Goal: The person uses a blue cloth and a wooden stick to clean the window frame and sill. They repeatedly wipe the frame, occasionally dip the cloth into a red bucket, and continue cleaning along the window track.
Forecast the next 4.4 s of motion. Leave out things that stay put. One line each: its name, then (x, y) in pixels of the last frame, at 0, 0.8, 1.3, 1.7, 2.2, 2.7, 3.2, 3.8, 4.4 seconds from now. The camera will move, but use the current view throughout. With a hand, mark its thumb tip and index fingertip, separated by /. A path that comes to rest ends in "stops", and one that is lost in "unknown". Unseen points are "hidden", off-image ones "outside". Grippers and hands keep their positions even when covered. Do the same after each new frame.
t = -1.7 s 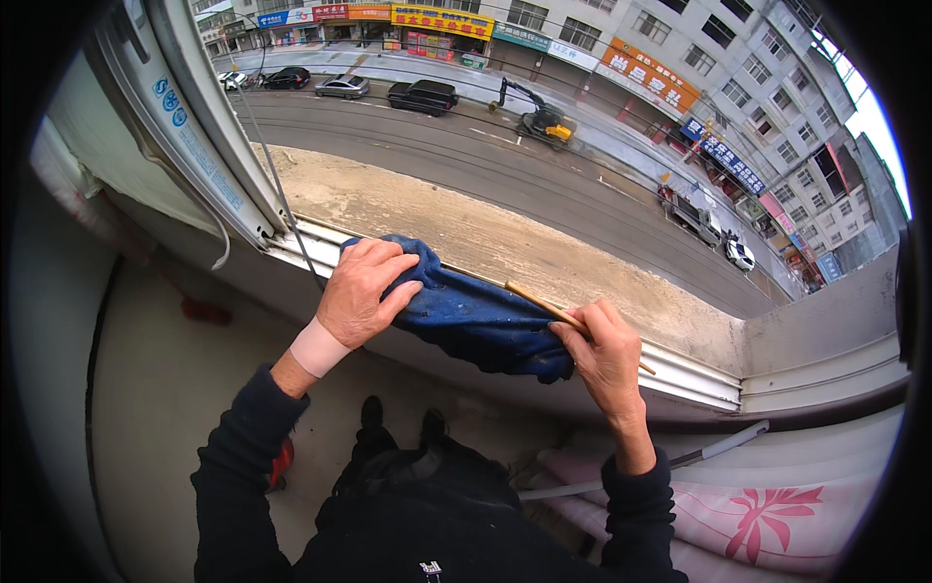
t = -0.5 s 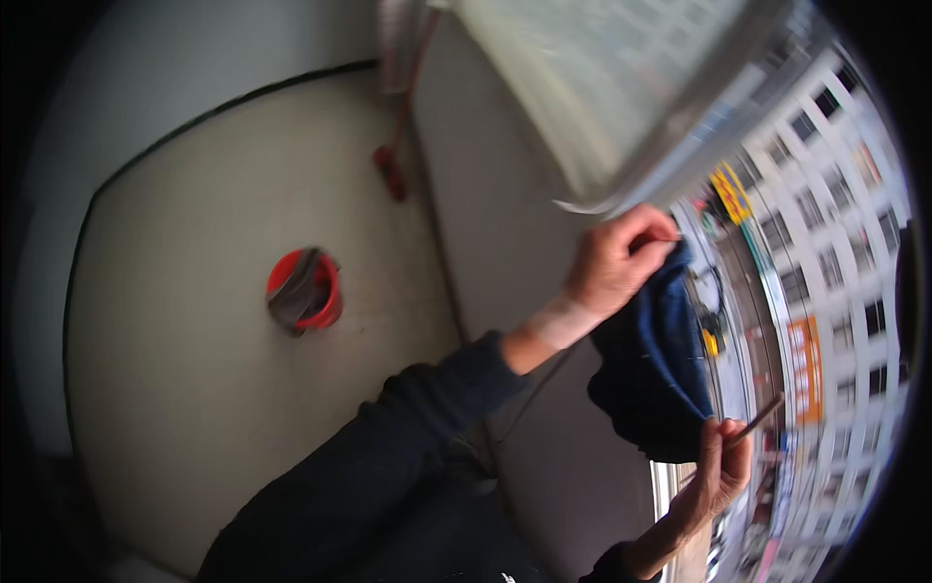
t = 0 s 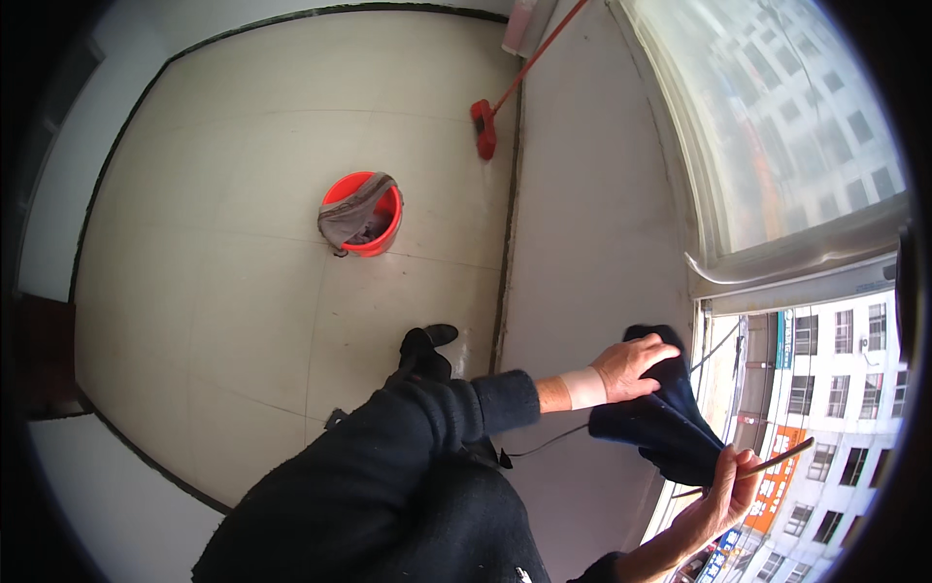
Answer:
dark blue cloth: (663, 415) (656, 368) (672, 450) (687, 363) (649, 375) (653, 419) (651, 466) (626, 563) (425, 270)
thin wooden stick: (750, 471) (632, 437) (646, 494) (657, 471) (630, 446) (623, 507) (633, 543) outside (583, 364)
left hand: (653, 385)/(676, 350) (677, 333)/(691, 332) (665, 451)/(668, 450) (716, 299)/(716, 294) (674, 329)/(683, 324) (683, 355)/(684, 354) (656, 469)/(667, 461) (627, 554)/(656, 533) (422, 271)/(420, 270)
right hand: (728, 453)/(736, 451) (612, 430)/(620, 431) (624, 480)/(631, 484) (634, 454)/(640, 458) (613, 448)/(620, 444) (605, 497)/(613, 500) (616, 523)/(620, 532) (673, 567)/(680, 561) (563, 359)/(566, 351)

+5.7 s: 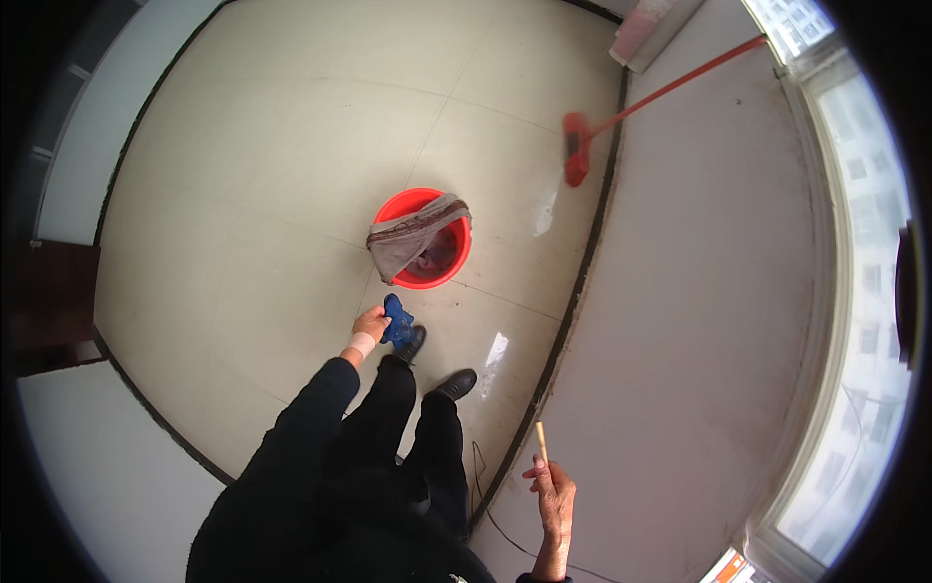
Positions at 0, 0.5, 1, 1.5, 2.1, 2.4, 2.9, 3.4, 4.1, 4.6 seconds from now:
dark blue cloth: (396, 322) (412, 297) (410, 286) (419, 280) (413, 284) stops
thin wooden stick: (545, 458) (476, 377) (424, 300) (416, 297) (415, 300) (417, 304) (417, 316) (429, 305) (514, 402) (546, 411)
light gray towel with blue stripe: (434, 257) (434, 257) (434, 257) (429, 267) (427, 244) (404, 212) (392, 222) stops
thin black cable: (590, 571) (590, 571) (590, 571) (590, 571) (590, 571) (590, 571) (590, 571) (590, 571) (590, 571) outside
left hand: (390, 319)/(384, 318) (406, 300)/(400, 298) (425, 273)/(423, 270) (425, 257)/(415, 240) (403, 251)/(406, 248) (336, 206)/(342, 200) (351, 230)/(345, 223) (436, 302)/(441, 316) (542, 354)/(540, 374) (592, 374)/(581, 391)
right hand: (541, 462)/(533, 468) (475, 382)/(475, 386) (412, 297)/(418, 303) (406, 297)/(414, 306) (407, 302)/(416, 309) (408, 304)/(417, 313) (413, 319)/(415, 326) (428, 315)/(430, 318) outside outside

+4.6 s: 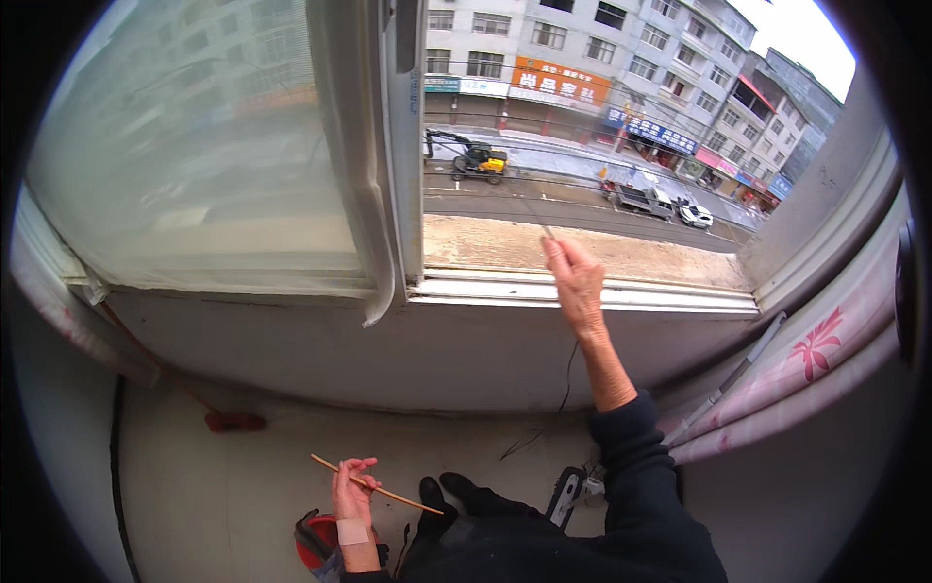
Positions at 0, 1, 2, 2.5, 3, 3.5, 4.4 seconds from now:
dark blue cloth: (375, 551) (375, 551) (375, 551) (375, 551) (375, 551) (375, 551) (342, 528)
thin wooden stick: (376, 487) (576, 408) (518, 409) (477, 467) (419, 557) outside (369, 579)
thin black cable: (553, 243) (676, 316) (662, 263) (576, 301) (529, 404) hidden hidden
left hand: (335, 464)/(354, 464) (579, 386)/(587, 397) (523, 386)/(537, 391) (478, 454)/(493, 450) (412, 549)/(421, 537) outside (363, 580)/(364, 572)
right hand: (543, 246)/(545, 252) (707, 318)/(709, 311) (666, 271)/(666, 259) (589, 317)/(579, 305) (435, 503)/(427, 496) (397, 550)/(395, 545) (356, 528)/(352, 527)

